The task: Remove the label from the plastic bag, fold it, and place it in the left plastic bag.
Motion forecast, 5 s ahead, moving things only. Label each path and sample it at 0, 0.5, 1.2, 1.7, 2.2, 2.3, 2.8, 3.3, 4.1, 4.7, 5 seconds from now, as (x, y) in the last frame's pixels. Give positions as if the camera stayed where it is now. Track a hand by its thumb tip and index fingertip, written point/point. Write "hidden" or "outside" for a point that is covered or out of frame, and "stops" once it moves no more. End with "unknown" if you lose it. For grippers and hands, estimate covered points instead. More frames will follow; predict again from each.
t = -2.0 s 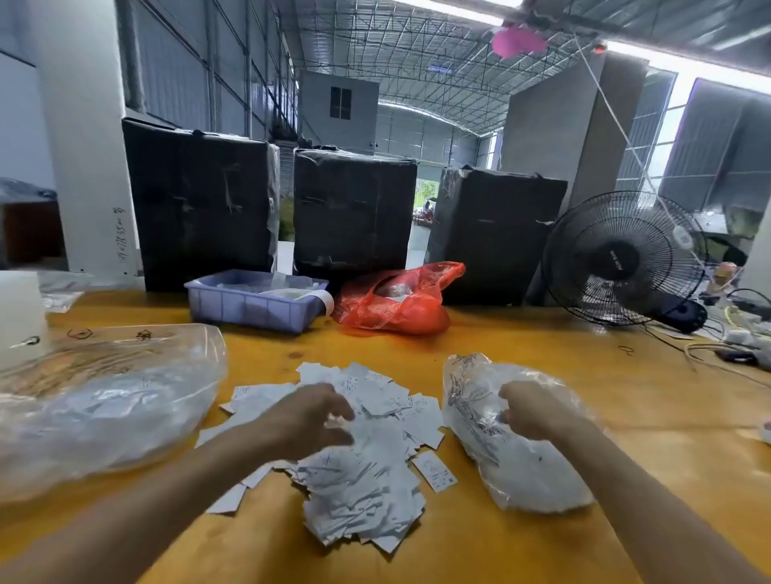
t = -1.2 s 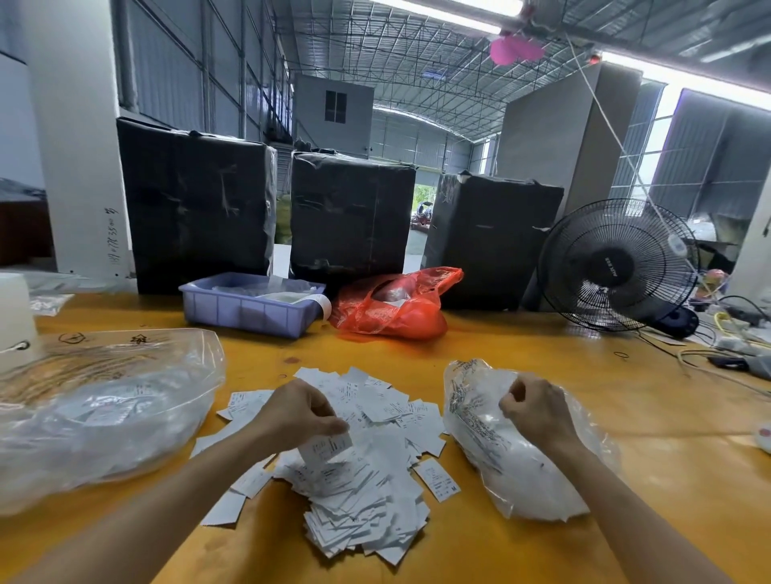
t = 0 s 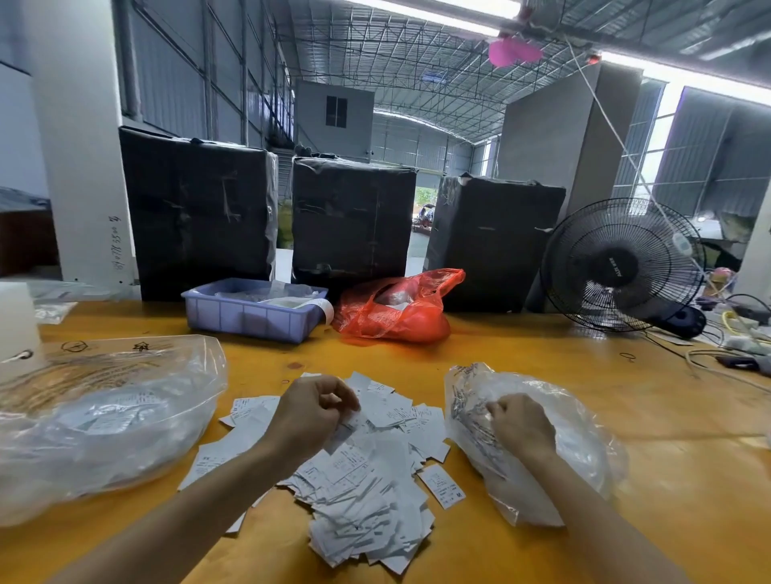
white paper label: (343, 431) (369, 445) (365, 405) (352, 432) (368, 406) (371, 401) (386, 376) (391, 399) (397, 410) (388, 448) (398, 406)
left hand: (329, 413)/(356, 411) (400, 402)/(403, 415) (343, 375)/(346, 380) (374, 406)/(367, 413) (360, 390)/(358, 393) (359, 383)/(357, 389) (364, 413)/(364, 410) (367, 407)/(370, 410) (374, 416)/(377, 419) (384, 430)/(385, 424) (369, 410)/(371, 414)
right hand: (489, 400)/(491, 425) (390, 357)/(355, 365) (358, 426)/(358, 418) (389, 382)/(374, 393) (367, 409)/(368, 427) (362, 412)/(363, 429) (385, 374)/(384, 381) (389, 396)/(389, 402) (392, 411)/(395, 415) (378, 451)/(377, 423) (393, 404)/(397, 407)

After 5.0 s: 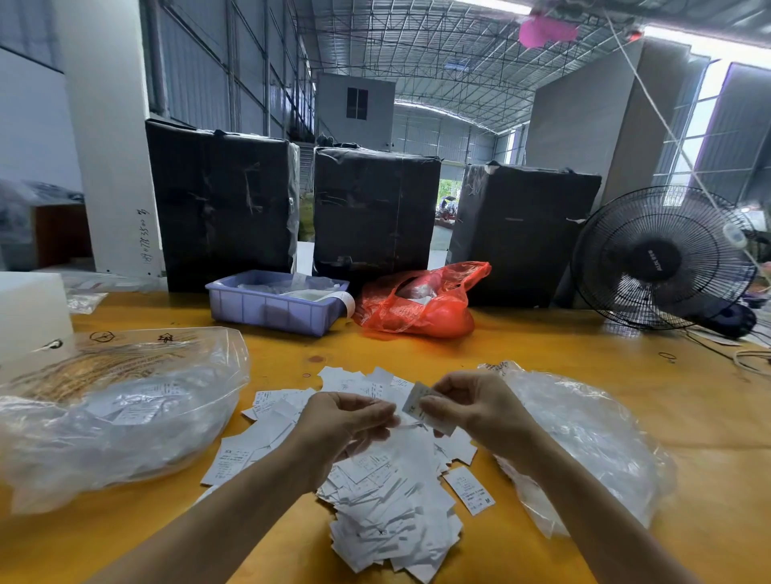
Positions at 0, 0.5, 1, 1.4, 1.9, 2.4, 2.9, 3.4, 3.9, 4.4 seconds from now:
white paper label: (424, 406) (424, 412) (409, 444) (391, 421) (402, 406) (382, 424) (321, 383) hidden hidden hidden
clear plastic bag of labels: (123, 409) (123, 409) (123, 409) (123, 409) (123, 409) (123, 409) (123, 409) (123, 409) (130, 434) (124, 429)
left hand: (394, 409)/(396, 413) (400, 406)/(403, 411) (414, 417)/(412, 418) (400, 395)/(396, 393) (403, 376)/(397, 375) (392, 393)/(391, 396) (325, 361)/(322, 369) (241, 374)/(203, 378) (208, 499)/(193, 499) (359, 503)/(347, 420)
right hand: (419, 403)/(423, 407) (419, 410)/(423, 413) (396, 446)/(405, 392) (401, 400)/(403, 387) (395, 391)/(391, 373) (393, 402)/(392, 395) (405, 408)/(398, 405) (392, 420)/(393, 417) (358, 493)/(362, 446) (406, 423)/(427, 391)

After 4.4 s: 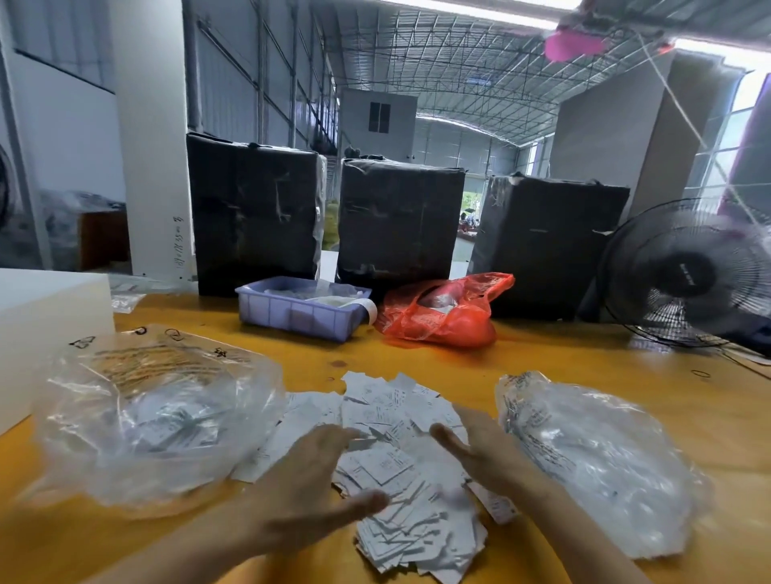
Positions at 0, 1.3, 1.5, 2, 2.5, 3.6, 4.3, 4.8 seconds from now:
left hand: (387, 502)/(373, 422) (388, 424)/(380, 398) (412, 447)/(407, 415) (413, 466)/(415, 446) (391, 443)/(408, 429) (405, 425)/(395, 424) (386, 409)/(385, 408) (383, 420)/(372, 413)
right hand: (431, 428)/(451, 399) (552, 435)/(570, 452) (549, 438)/(579, 461) (583, 457)/(586, 463) (593, 442)/(576, 438) (420, 391)/(417, 379) (598, 407)/(583, 404) (395, 434)/(410, 424)

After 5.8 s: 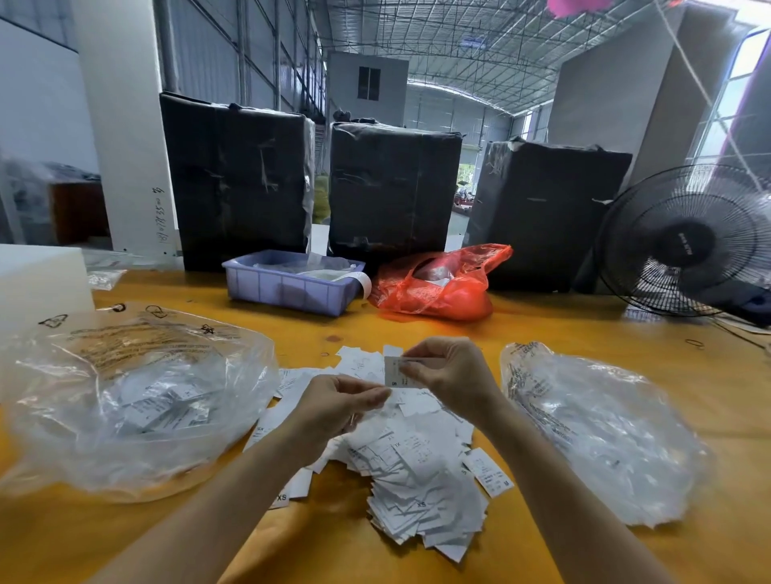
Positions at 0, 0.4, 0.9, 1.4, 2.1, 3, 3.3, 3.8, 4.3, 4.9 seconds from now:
white paper label: (401, 372) (403, 373) (403, 383) (404, 388) (407, 386) (380, 414) (374, 417) (365, 410) hidden hidden
left hand: (393, 396)/(390, 394) (388, 394)/(387, 395) (390, 395)/(391, 401) (388, 382)/(394, 403) (387, 380)/(392, 403) (387, 387)/(389, 388) (381, 385)/(381, 388) (376, 371)/(377, 380) (196, 340)/(204, 345) (168, 368)/(169, 361)
right hand: (399, 364)/(399, 359) (401, 365)/(401, 359) (400, 379)/(400, 374) (400, 382)/(402, 380) (403, 381)/(408, 379) (388, 394)/(383, 370) (382, 386)/(378, 381) (380, 382)/(378, 380) (570, 427)/(588, 418) (596, 414)/(582, 414)

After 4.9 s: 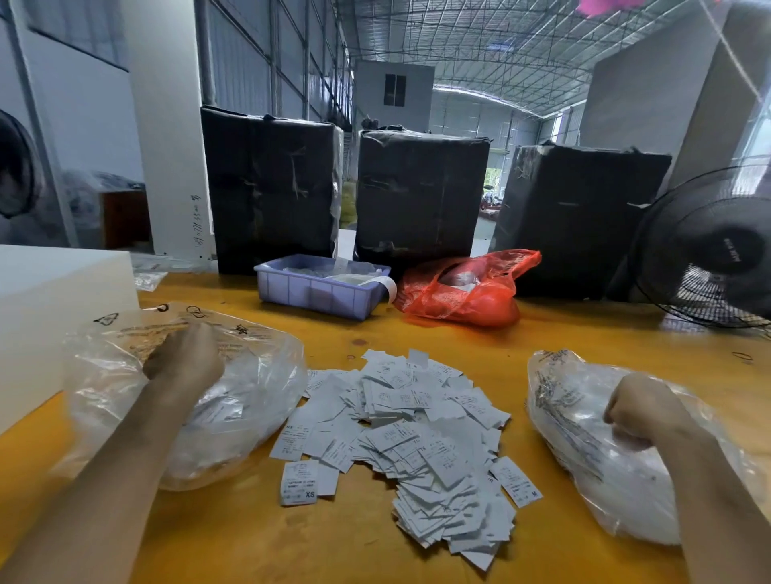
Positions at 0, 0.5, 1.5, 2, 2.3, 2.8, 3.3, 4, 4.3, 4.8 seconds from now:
white paper label: hidden hidden hidden hidden hidden (444, 405) (452, 420) (460, 382) (451, 388) (452, 394)
left hand: (205, 365)/(206, 359) (434, 347)/(436, 379) (414, 382)/(417, 394) (396, 364)/(395, 367) (393, 365)/(387, 387) (421, 411)/(421, 401) (433, 437)/(422, 404) (425, 394)/(425, 399) (430, 395)/(429, 399) (431, 391)/(431, 396)
right hand: (630, 426)/(615, 426) (436, 351)/(428, 343) (408, 382)/(411, 385) (400, 391)/(404, 396) (421, 477)/(456, 449) (457, 410)/(457, 388) (417, 403)/(427, 412) (447, 383)/(447, 362) (438, 386)/(439, 374) (434, 395)/(437, 381)

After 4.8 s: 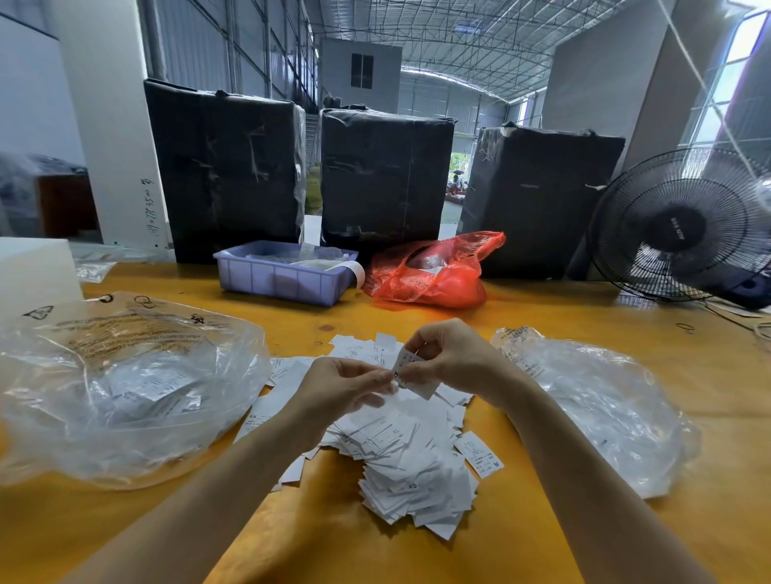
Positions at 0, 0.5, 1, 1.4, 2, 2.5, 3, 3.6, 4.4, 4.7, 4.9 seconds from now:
white paper label: (416, 373) (414, 389) (409, 404) (415, 378) (413, 402) (416, 375) (414, 375) (414, 375) (413, 410) (391, 367) (374, 393)
left hand: (395, 372)/(396, 377) (394, 364)/(397, 382) (395, 372)/(397, 389) (382, 348)/(388, 362) (393, 368)/(393, 373) (387, 368)/(387, 371) (389, 365)/(389, 375) (389, 368)/(390, 380) (404, 380)/(402, 396) (382, 359)/(381, 362) (392, 367)/(388, 368)
right hand: (398, 375)/(401, 362) (393, 396)/(395, 373) (392, 420)/(381, 349) (403, 365)/(404, 358) (378, 380)/(389, 386) (397, 371)/(398, 345) (397, 372)/(396, 348) (398, 374)/(396, 349) (391, 418)/(381, 339) (396, 367)/(402, 339) (382, 375)/(387, 365)

